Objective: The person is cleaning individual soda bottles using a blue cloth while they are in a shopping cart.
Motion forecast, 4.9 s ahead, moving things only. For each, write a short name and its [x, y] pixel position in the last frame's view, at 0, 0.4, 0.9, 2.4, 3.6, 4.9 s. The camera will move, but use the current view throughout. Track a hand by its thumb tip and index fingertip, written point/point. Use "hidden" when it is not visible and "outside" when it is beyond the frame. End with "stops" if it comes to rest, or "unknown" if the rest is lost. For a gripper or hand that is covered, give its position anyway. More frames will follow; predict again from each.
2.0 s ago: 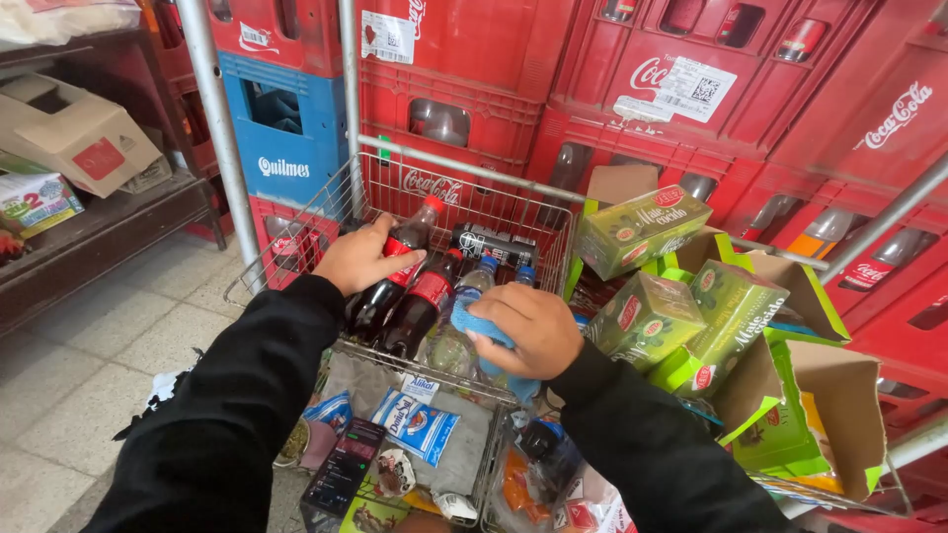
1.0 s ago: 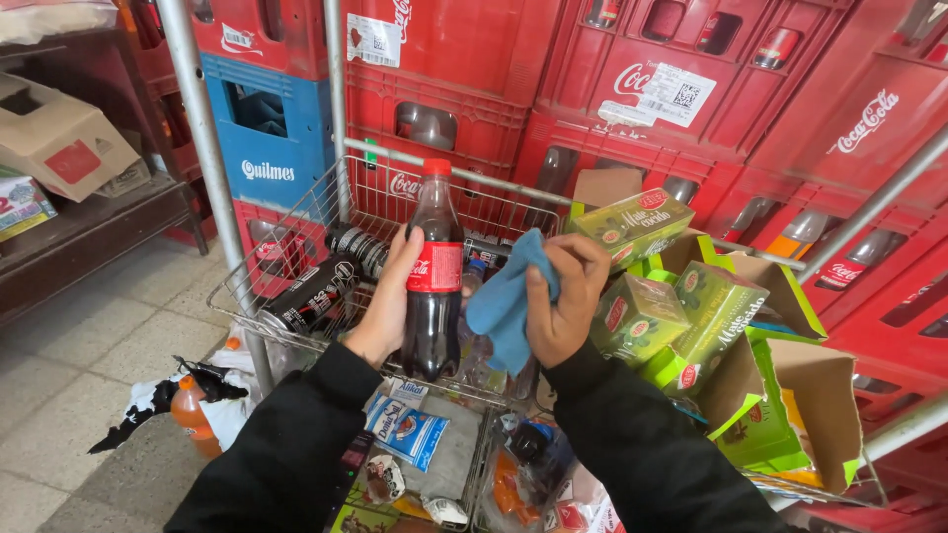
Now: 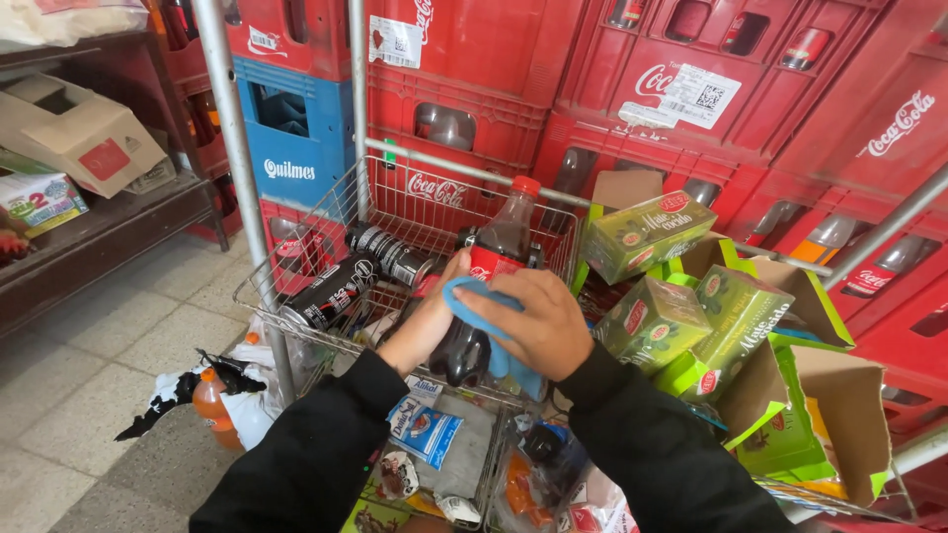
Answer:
blue cleaning cloth: [492, 326] [540, 275] [473, 326] [525, 283] [457, 358] [533, 292]
left hand: [461, 256]/[475, 248] [464, 264]/[477, 250] [450, 257]/[462, 246] [464, 258]/[476, 244] [463, 255]/[476, 246] [484, 279]/[477, 236]
right hand: [476, 325]/[460, 299] [542, 234]/[533, 197] [466, 346]/[453, 324] [525, 246]/[520, 216] [453, 377]/[441, 366] [497, 223]/[518, 261]

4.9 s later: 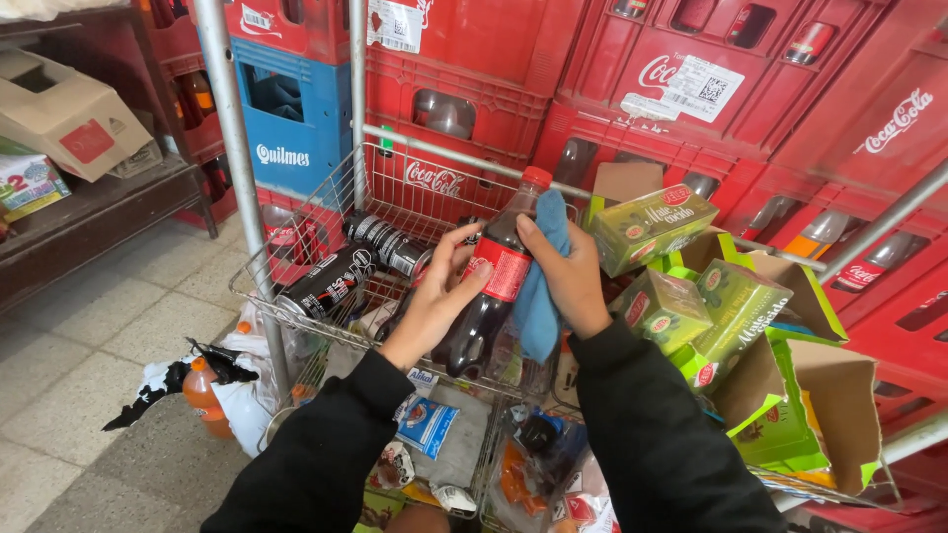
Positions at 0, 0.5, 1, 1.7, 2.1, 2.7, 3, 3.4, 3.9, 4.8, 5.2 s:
Coca-Cola bottle with red cap: [499, 274] [503, 271] [505, 275] [477, 258] [490, 265] [494, 271] [486, 274] [490, 272] [488, 279] [492, 271] [494, 271]
blue cleaning cloth: [541, 284] [543, 287] [551, 259] [459, 333] [490, 309] [538, 263] [517, 291] [464, 347] [513, 290] [474, 317] [517, 335]
left hand: [491, 270]/[482, 226] [492, 264]/[497, 253] [476, 265]/[497, 257] [462, 243]/[483, 244] [453, 255]/[472, 252] [471, 252]/[492, 246] [455, 256]/[475, 253] [474, 248]/[496, 241] [458, 261]/[479, 256] stops
right hand: [505, 213]/[526, 252] [540, 217]/[553, 259] [561, 207]/[578, 195] [453, 360]/[446, 349] [476, 313]/[466, 308] [542, 209]/[542, 193] [505, 275]/[507, 254] [449, 375]/[448, 371] [501, 266]/[500, 246] [464, 337]/[465, 327] [500, 303]/[508, 304]

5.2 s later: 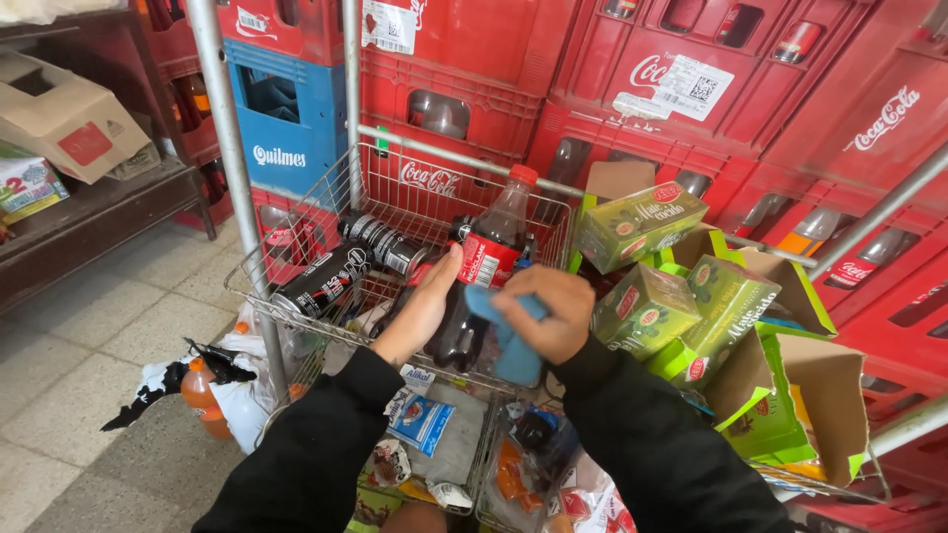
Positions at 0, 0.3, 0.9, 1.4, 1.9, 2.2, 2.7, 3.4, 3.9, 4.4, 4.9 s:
Coca-Cola bottle with red cap: [486, 266] [486, 269] [490, 266] [501, 270] [493, 264] [477, 263] [473, 250] [496, 271] stops
blue cleaning cloth: [507, 329] [543, 317] [537, 317] [555, 266] [535, 253] [498, 257] [449, 330] [533, 278] [524, 278] [454, 338] [527, 289]
left hand: [448, 254]/[466, 249] [460, 253]/[479, 246] [496, 274]/[488, 252] [488, 263]/[490, 241] [461, 256]/[473, 243] [452, 242]/[480, 229] [454, 235]/[468, 220] [458, 262]/[477, 246] [455, 262]/[473, 246] [464, 260]/[477, 248] [467, 261]/[484, 247]
right hand: [490, 298]/[498, 298] [521, 226]/[507, 222] [522, 230]/[514, 247] [568, 208]/[603, 189] [526, 227]/[532, 191] [502, 269]/[491, 240] [450, 356]/[436, 348] [532, 237]/[526, 214] [523, 248]/[518, 228] [450, 363]/[448, 355] [522, 247]/[517, 228]

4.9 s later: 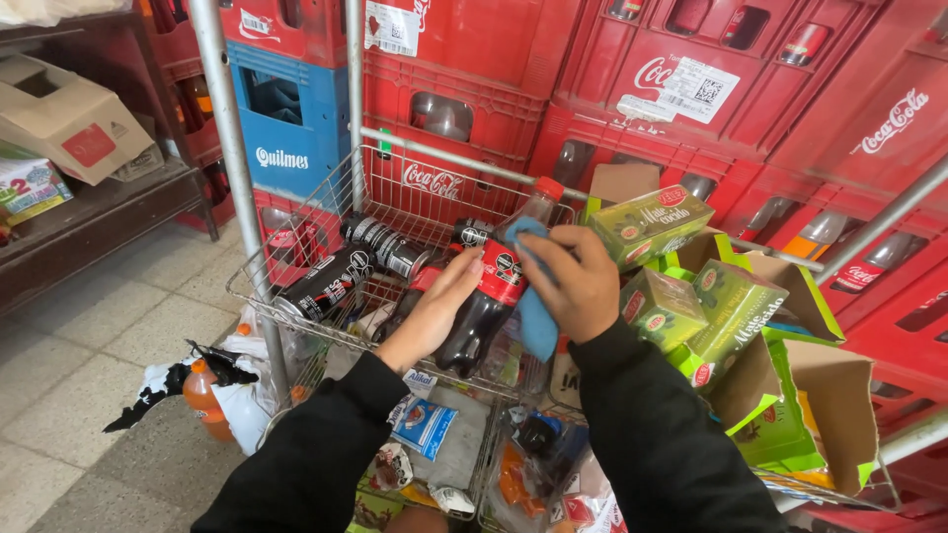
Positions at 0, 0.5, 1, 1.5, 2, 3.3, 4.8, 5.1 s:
blue cleaning cloth: [533, 296] [530, 288] [461, 345] [534, 295] [550, 303] [538, 305] [465, 324] [460, 339]
left hand: [473, 267]/[489, 252] [471, 266]/[488, 252] [475, 264]/[492, 246] [478, 268]/[493, 254] [471, 267]/[488, 252] [498, 275]/[501, 264] [455, 257]/[466, 244] [472, 257]/[486, 243]
right hand: [528, 253]/[524, 234] [521, 255]/[522, 245] [445, 372]/[447, 367] [524, 246]/[526, 232] [556, 210]/[565, 211] [534, 235]/[569, 221] [454, 357]/[439, 348] [452, 378]/[434, 366]

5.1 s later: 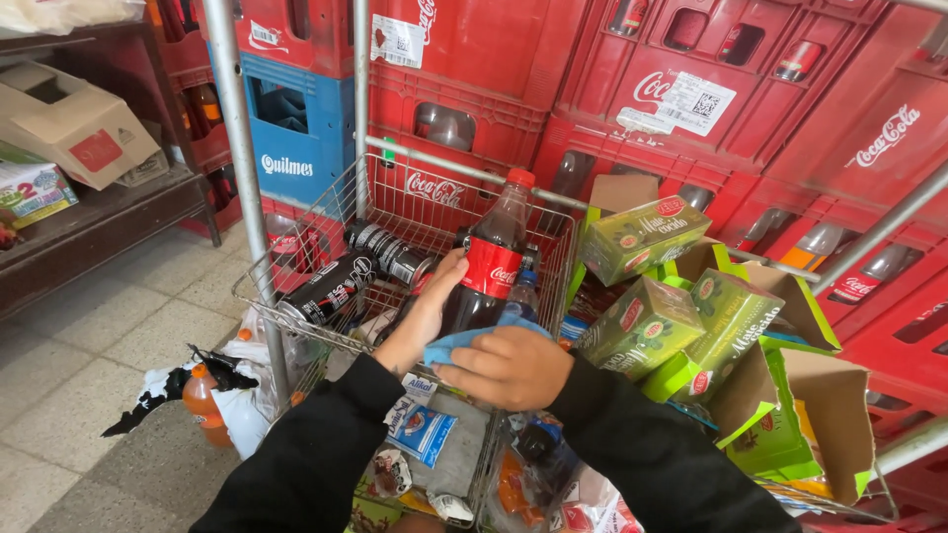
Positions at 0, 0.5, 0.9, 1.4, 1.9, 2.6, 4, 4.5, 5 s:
Coca-Cola bottle with red cap: [490, 271] [498, 281] [494, 282] [488, 270] [496, 279] [492, 285] [465, 297] [465, 293] [456, 289]
blue cleaning cloth: [462, 343] [535, 291] [524, 289] [463, 343] [531, 303] [570, 284] [512, 313] [514, 335] [505, 303]
left hand: [474, 263]/[488, 250] [487, 276]/[499, 257] [479, 277]/[494, 256] [466, 266]/[481, 246] [479, 279]/[486, 248] [505, 319]/[487, 254] [454, 323]/[459, 264] [454, 321]/[455, 262] [456, 319]/[450, 258]
right hand: [454, 381]/[436, 369] [530, 247]/[528, 228] [518, 262]/[515, 245] [449, 371]/[450, 368] [522, 272]/[525, 258] [625, 233]/[606, 207] [506, 298]/[504, 285] [544, 259]/[532, 252] [506, 293]/[504, 282]

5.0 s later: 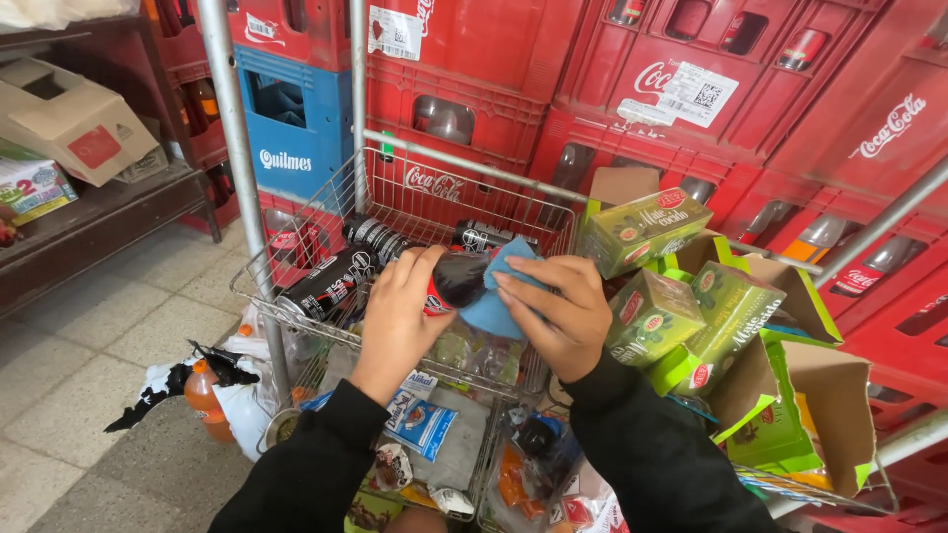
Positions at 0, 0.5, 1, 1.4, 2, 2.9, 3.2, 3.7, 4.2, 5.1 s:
Coca-Cola bottle with red cap: [452, 283] [451, 282] [461, 289] [450, 282] [465, 295] [452, 284] [463, 292] [451, 281] [405, 262] [423, 254]
blue cleaning cloth: [501, 296] [504, 321] [510, 301] [497, 311] [512, 332] [497, 317] [507, 332] [519, 279] [503, 351] [493, 371]
left hand: [453, 313]/[446, 251] [451, 313]/[440, 250] [455, 318]/[454, 257] [453, 310]/[441, 249] [460, 322]/[461, 263] [456, 311]/[444, 252] [454, 318]/[458, 259] [457, 306]/[443, 250] [454, 283]/[391, 236] [384, 243]/[379, 209]
right hand: [502, 286]/[499, 275] [535, 255]/[528, 242] [510, 286]/[504, 275] [520, 275]/[519, 261] [523, 277]/[515, 270] [532, 269]/[530, 255] [539, 266]/[529, 259] [504, 288]/[497, 280] [489, 282]/[492, 270] [465, 321]/[456, 318]

